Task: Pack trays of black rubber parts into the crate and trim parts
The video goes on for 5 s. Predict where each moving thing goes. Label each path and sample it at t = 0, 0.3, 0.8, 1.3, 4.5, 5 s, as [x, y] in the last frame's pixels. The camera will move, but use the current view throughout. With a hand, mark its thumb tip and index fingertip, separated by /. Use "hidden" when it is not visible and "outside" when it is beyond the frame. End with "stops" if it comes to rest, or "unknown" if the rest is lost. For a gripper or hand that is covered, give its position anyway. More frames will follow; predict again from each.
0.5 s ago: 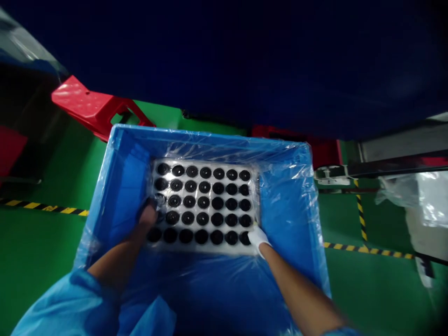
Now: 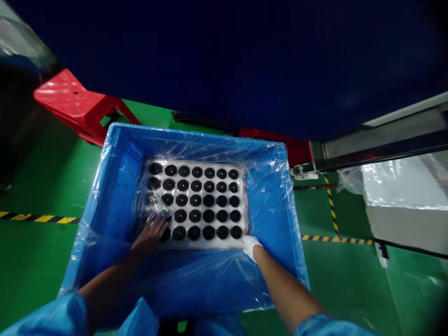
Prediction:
white sheet in plastic wrap: [405, 183] [405, 183] [405, 183] [405, 183] [246, 243] [218, 229]
left hand: [160, 234]/[170, 225] [223, 248]/[222, 243] [243, 245]/[242, 245] [240, 243]/[240, 243] [162, 217]/[161, 209] [144, 207]/[146, 208]

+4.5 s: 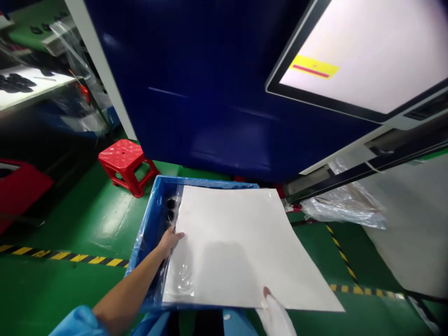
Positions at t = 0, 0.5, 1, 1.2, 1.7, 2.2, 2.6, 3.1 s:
white sheet in plastic wrap: [238, 247] [221, 245] [215, 244] [216, 239] [208, 230] stops
left hand: [185, 232]/[183, 229] [171, 228]/[171, 230] [163, 229]/[160, 223] [179, 231]/[178, 221] [182, 228]/[180, 221] [191, 253]/[195, 250] [180, 217]/[178, 209] [181, 232]/[184, 222]

